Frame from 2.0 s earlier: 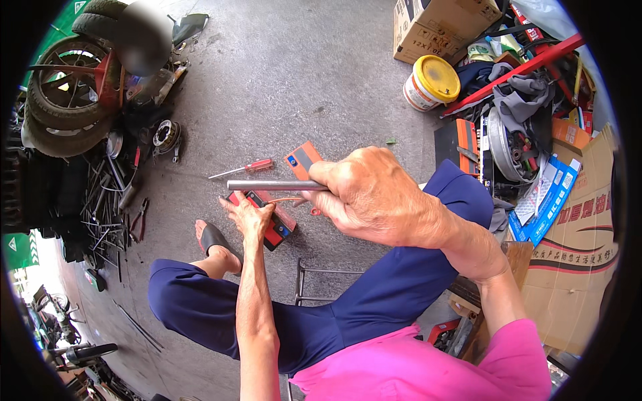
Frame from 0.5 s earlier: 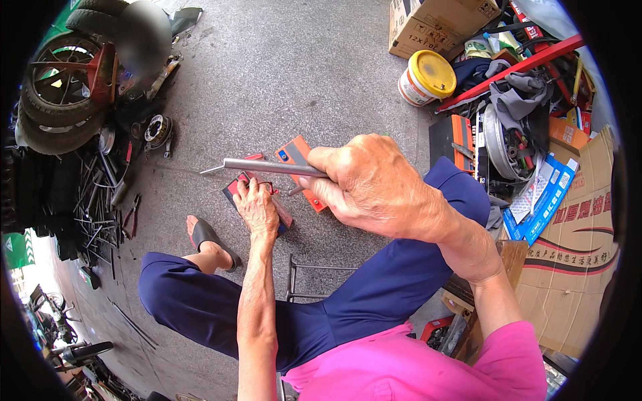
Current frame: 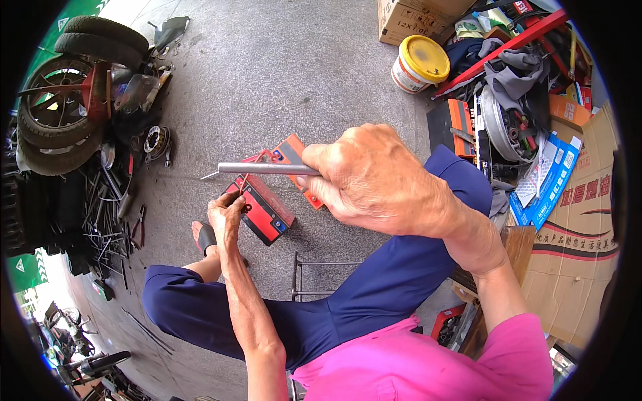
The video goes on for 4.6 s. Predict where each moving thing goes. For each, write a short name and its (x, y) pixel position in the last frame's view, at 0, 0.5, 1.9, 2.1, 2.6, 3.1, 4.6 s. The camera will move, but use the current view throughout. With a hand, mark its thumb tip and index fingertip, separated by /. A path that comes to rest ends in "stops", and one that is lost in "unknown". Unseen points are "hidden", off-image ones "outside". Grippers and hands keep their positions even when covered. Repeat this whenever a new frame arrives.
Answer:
metal T-handle socket wrench: (299, 170) (291, 193) (241, 239) (256, 232) (211, 234) (227, 238) (239, 255)
short red battery cable: (252, 165) hidden (279, 191) (281, 191) (281, 191) (281, 191) (286, 184)
left hand: (242, 198)/(242, 192) (269, 202)/(267, 194) (281, 230)/(277, 230) (282, 241)/(278, 241) (238, 283)/(236, 279) (254, 230)/(247, 227) (264, 239)/(256, 224)
right hand: (305, 180)/(320, 174) (300, 203)/(312, 193) (247, 255)/(242, 238) (233, 270)/(201, 244) (234, 309)/(211, 293) (308, 179)/(318, 163) (277, 228)/(276, 219)

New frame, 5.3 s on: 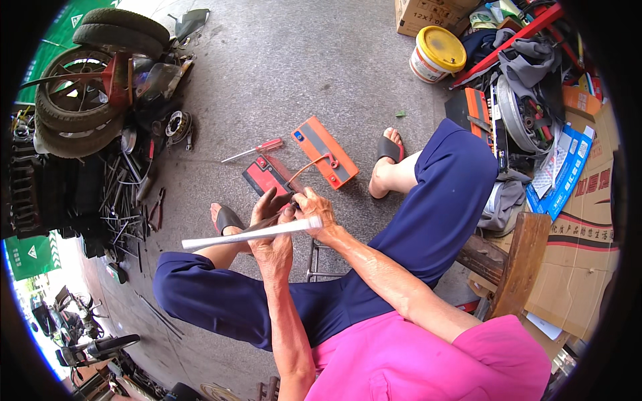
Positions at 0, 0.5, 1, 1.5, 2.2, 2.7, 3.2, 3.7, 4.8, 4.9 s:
metal T-handle socket wrench: (259, 229) (254, 238) (248, 230) (246, 242) (196, 249) (258, 168) (271, 167) (267, 175) (283, 174) (283, 174)
left hand: (288, 209)/(274, 192) (282, 206)/(265, 203) (279, 210)/(261, 191) (276, 205)/(270, 198) (208, 220)/(230, 214) (274, 181)/(274, 187) (293, 185)/(281, 189) (291, 194)/(289, 193) (297, 197)/(298, 199) (297, 196)/(299, 198)
right hand: (295, 209)/(295, 199) (296, 209)/(295, 200) (297, 206)/(298, 201) (298, 207)/(297, 201) (299, 201)/(300, 196) (311, 189)/(303, 191) (306, 192)/(302, 190) (305, 195)/(302, 191) (304, 201)/(307, 199) (303, 202)/(305, 199)

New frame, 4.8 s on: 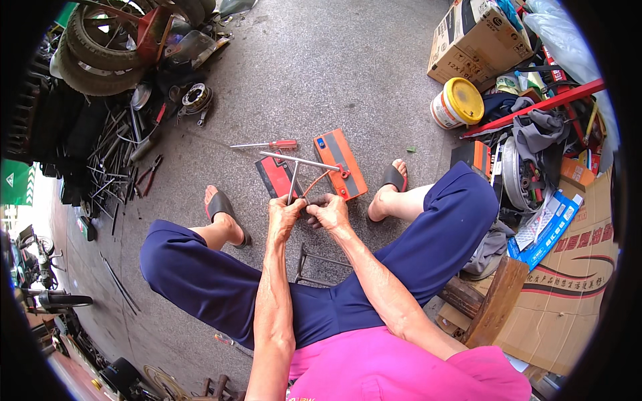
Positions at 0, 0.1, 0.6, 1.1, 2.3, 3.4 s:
metal T-handle socket wrench: (295, 174) (295, 174) (287, 172) (296, 174) (274, 177) (287, 176)

